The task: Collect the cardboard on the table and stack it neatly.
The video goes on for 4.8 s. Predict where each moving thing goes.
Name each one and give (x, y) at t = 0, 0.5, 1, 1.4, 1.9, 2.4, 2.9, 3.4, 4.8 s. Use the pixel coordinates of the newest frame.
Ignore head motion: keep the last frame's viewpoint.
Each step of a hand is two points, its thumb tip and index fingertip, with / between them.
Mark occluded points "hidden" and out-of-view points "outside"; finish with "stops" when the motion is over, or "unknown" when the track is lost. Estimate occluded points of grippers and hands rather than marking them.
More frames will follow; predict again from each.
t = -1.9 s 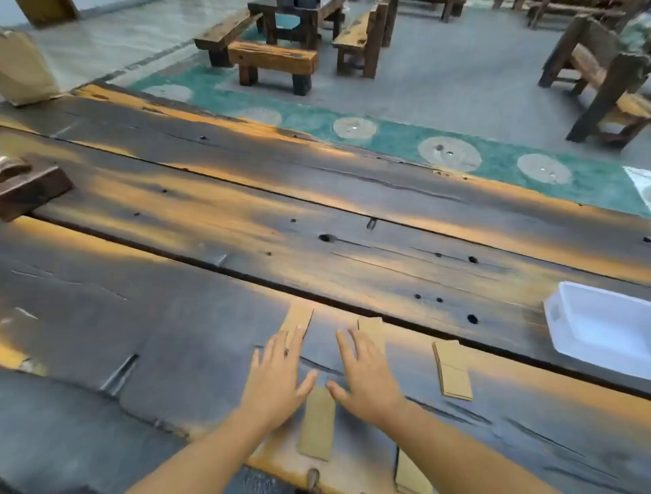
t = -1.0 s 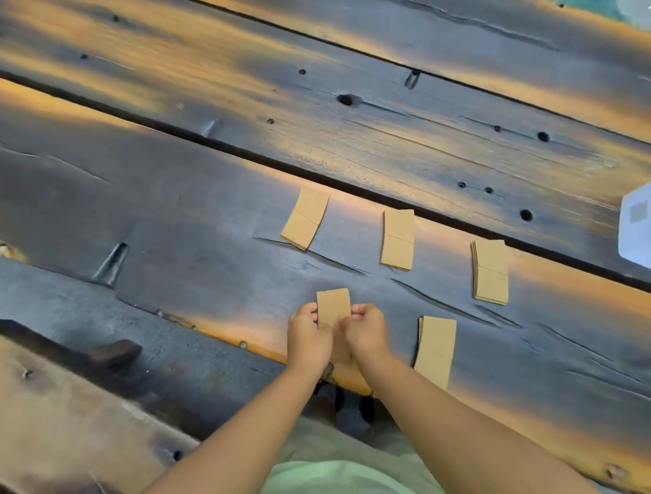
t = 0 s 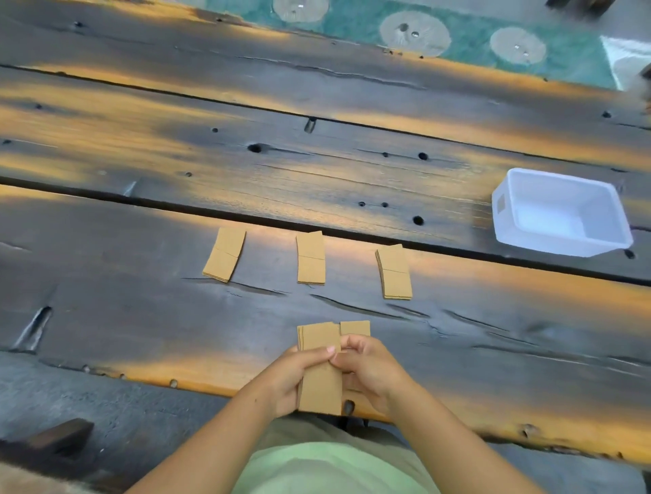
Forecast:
brown cardboard stack: (320, 369) (322, 372) (319, 359) (318, 360) (319, 349) (304, 337) (214, 300) (177, 256) (227, 266)
brown cardboard stack: (355, 330) (356, 350) (352, 355) (354, 356) (353, 336) (320, 329) hidden hidden hidden
brown cardboard stack: (225, 254) (225, 254) (225, 254) (225, 254) (225, 254) (225, 254) (225, 254) (225, 254) (261, 269)
left hand: (340, 352)/(340, 353) (339, 355)/(338, 362) (332, 354)/(334, 347) (337, 354)/(336, 348) (341, 324)/(338, 333) (331, 309)/(327, 310) (237, 292)/(236, 286) (197, 255)/(201, 249) (257, 251)/(261, 253)
right hand: (330, 360)/(327, 356) (360, 353)/(357, 356) (367, 357)/(367, 347) (361, 353)/(361, 354) (360, 329)/(360, 327) (327, 321)/(319, 321) (237, 290)/(235, 295) (229, 262)/(243, 258) (273, 269)/(258, 263)

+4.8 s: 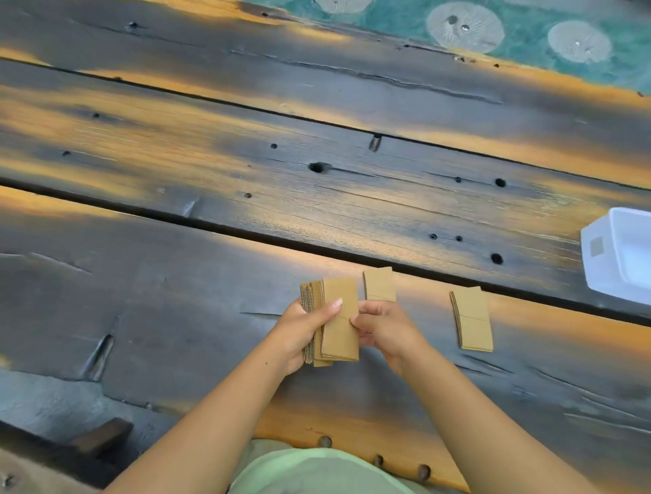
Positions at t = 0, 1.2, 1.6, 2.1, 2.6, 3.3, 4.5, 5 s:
brown cardboard stack: (313, 324) (347, 306) (349, 296) (350, 305) (366, 327) (420, 353) (451, 322) (454, 321)
brown cardboard stack: (379, 286) (380, 297) (376, 298) (385, 303) (409, 316) (429, 351) hidden hidden
left hand: (340, 303)/(340, 302) (368, 300)/(360, 292) (364, 291)/(363, 280) (357, 304)/(359, 287) (389, 317)/(382, 313) (463, 347)/(440, 334) (471, 305)/(455, 306) (474, 305)/(465, 311)
right hand: (352, 319)/(338, 313) (394, 301)/(395, 298) (391, 292)/(390, 288) (399, 299)/(395, 293) (427, 312)/(418, 306) (438, 344)/(428, 335) (486, 320)/(488, 309) (488, 321)/(487, 314)

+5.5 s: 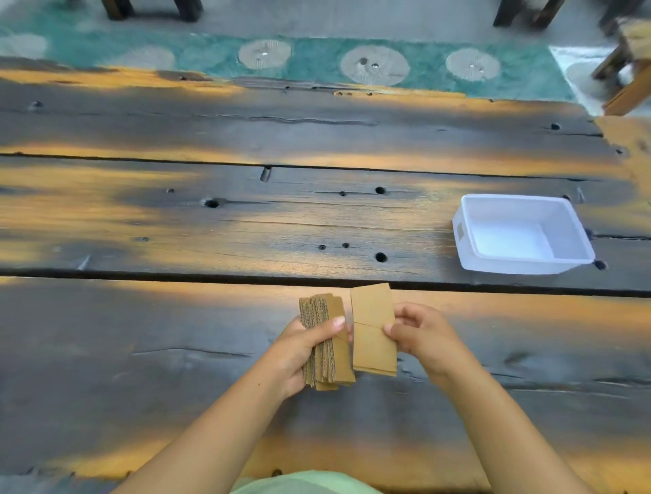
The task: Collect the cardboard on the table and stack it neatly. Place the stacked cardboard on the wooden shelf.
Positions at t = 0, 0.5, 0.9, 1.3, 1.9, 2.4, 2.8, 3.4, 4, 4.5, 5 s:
brown cardboard stack: (325, 341) (255, 446) outside outside hidden hidden hidden hidden hidden hidden hidden
brown cardboard stack: (373, 329) (290, 442) outside hidden hidden hidden hidden hidden hidden hidden hidden
left hand: (348, 325)/(344, 321) (269, 446)/(284, 427) outside outside unknown
right hand: (385, 331)/(377, 320) (302, 433)/(281, 417) (321, 487)/(321, 456) outside unknown

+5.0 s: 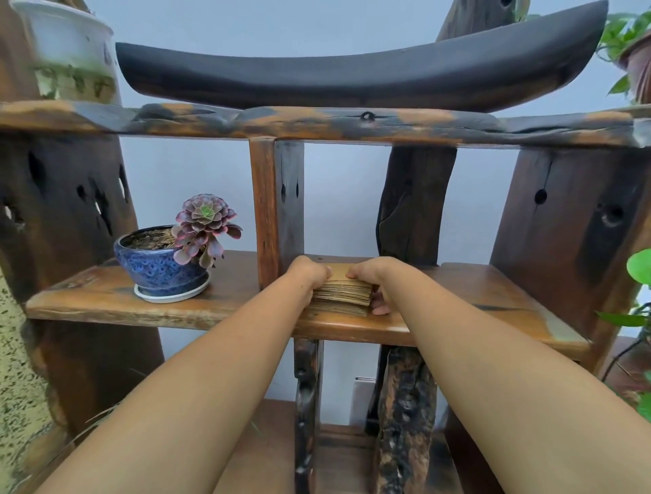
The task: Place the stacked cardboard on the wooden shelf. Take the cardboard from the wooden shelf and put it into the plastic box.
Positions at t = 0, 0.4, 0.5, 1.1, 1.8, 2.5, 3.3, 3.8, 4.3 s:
brown cardboard stack: (341, 285) (341, 285) (340, 285) (347, 280) (428, 391) hidden hidden hidden hidden
left hand: (331, 270)/(317, 271) (334, 271)/(319, 267) (331, 271)/(317, 266) (344, 274)/(336, 270) (414, 383)/(405, 358) unknown
right hand: (346, 273)/(363, 288) (344, 278)/(360, 289) (343, 279)/(361, 286) (351, 278)/(360, 273) (441, 398)/(450, 366) unknown

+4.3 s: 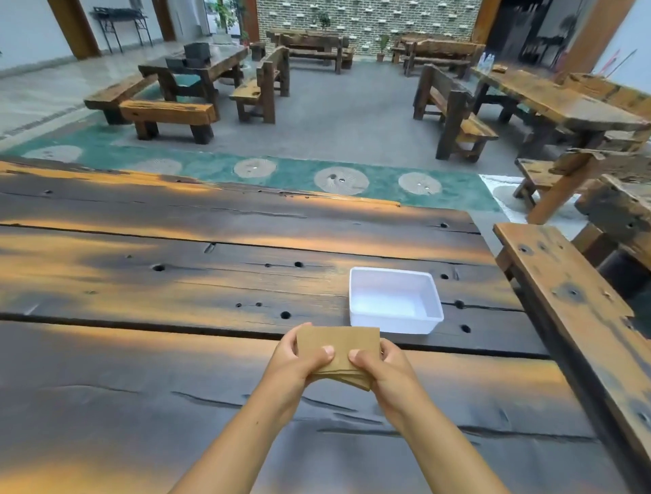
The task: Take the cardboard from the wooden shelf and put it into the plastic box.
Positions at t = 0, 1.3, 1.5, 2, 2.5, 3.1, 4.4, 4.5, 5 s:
brown cardboard stack: (339, 353) (344, 317) (346, 316) (349, 314) (349, 312) (329, 291) (405, 313) (406, 308) (394, 288)
left hand: (331, 354)/(317, 329) (353, 310)/(347, 287) (358, 307)/(354, 287) (362, 296)/(355, 282) (360, 295)/(353, 282) (334, 277)/(322, 270) (405, 303)/(385, 297) (405, 301)/(387, 298) (385, 287)/(378, 286)
right hand: (350, 358)/(353, 345) (347, 294)/(337, 294) (351, 293)/(342, 293) (358, 281)/(349, 280) (358, 291)/(342, 295) (335, 309)/(338, 309) (418, 316)/(416, 311) (419, 308)/(417, 304) (401, 284)/(406, 285)

